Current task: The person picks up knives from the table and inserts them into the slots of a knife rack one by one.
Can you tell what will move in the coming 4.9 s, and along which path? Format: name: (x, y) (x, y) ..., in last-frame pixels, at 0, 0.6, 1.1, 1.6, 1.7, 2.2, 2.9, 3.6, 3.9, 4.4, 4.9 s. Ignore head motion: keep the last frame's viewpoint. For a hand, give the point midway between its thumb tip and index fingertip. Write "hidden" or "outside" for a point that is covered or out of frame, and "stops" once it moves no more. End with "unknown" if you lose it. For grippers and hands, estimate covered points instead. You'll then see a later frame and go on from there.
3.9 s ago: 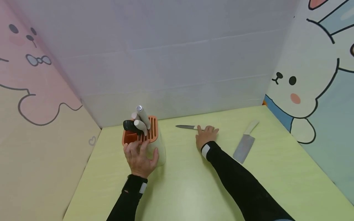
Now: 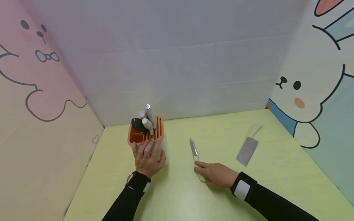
small paring knife with cream handle: (196, 158) (191, 163) (190, 164) (191, 164) (192, 163) (193, 155) (202, 143) (203, 118) (200, 107) (190, 94) (176, 92)
right hand: (199, 176) (192, 180) (193, 179) (192, 176) (192, 176) (192, 167) (203, 150) (204, 114) (200, 98) (194, 81) (178, 81)

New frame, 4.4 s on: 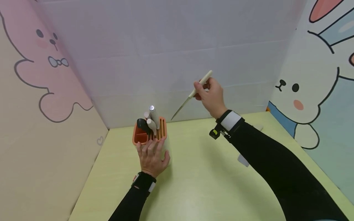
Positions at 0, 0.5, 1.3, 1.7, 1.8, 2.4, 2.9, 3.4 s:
small paring knife with cream handle: (191, 96) (178, 95) (162, 103) (161, 107) (161, 107) (158, 109) (158, 111) hidden
right hand: (196, 84) (181, 84) (158, 98) (157, 103) (156, 103) (157, 111) (156, 112) unknown

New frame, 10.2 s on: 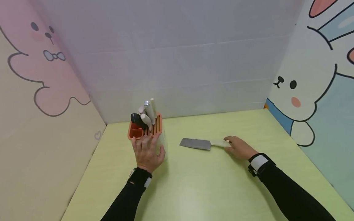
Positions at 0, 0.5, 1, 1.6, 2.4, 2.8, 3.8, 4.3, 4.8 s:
cleaver with cream handle: (207, 144) (209, 142) (209, 141) (209, 141) (211, 126) (202, 115) (169, 104) (163, 105) (159, 109)
right hand: (224, 144) (225, 139) (225, 137) (223, 137) (224, 116) (212, 103) (175, 88) (164, 93) (155, 100)

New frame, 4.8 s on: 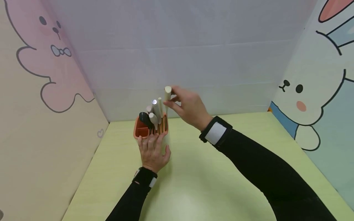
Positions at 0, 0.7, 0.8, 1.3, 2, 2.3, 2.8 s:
cleaver with cream handle: (167, 109) (163, 115) stops
right hand: (165, 99) (161, 111) (162, 113) (162, 116) (162, 117) (168, 117) unknown

